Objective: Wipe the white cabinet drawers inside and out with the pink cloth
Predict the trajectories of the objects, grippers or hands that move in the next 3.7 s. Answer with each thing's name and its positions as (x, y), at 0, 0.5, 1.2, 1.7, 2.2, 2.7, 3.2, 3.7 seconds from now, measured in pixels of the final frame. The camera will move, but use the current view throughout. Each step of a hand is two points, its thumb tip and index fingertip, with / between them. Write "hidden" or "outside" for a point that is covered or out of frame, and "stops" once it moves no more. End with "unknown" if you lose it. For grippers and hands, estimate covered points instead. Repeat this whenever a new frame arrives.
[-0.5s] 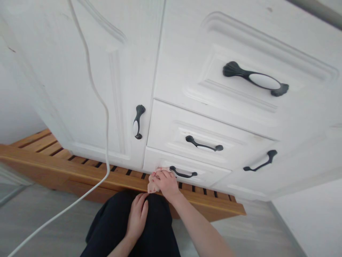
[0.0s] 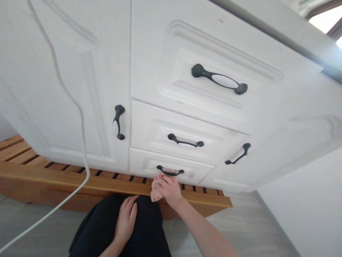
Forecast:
pink patterned cloth: (158, 188) (173, 187) (202, 177) (184, 198) (209, 245) (199, 251) (195, 244) (195, 244)
left hand: (136, 204)/(139, 198) (135, 204)/(138, 198) (136, 205)/(138, 198) (136, 206)/(138, 197) (181, 175)/(185, 161) (191, 246)/(182, 219) (187, 247)/(188, 232) (188, 247)/(189, 240)
right hand: (157, 186)/(155, 185) (170, 184)/(167, 183) (206, 179)/(202, 173) (192, 203)/(187, 191) (200, 237)/(200, 230) (213, 241)/(200, 225) (201, 250)/(197, 223) (197, 252)/(191, 232)

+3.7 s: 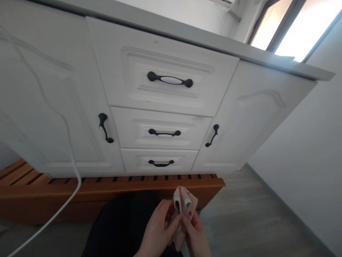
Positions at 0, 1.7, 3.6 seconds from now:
pink patterned cloth: (183, 211) (188, 202) hidden
white middle drawer with black handle: (164, 131) (164, 131) (164, 146)
left hand: (177, 214)/(179, 209) (180, 210)/(189, 204) (169, 158)/(174, 152)
right hand: (184, 215)/(181, 205) (183, 207)/(183, 198) unknown

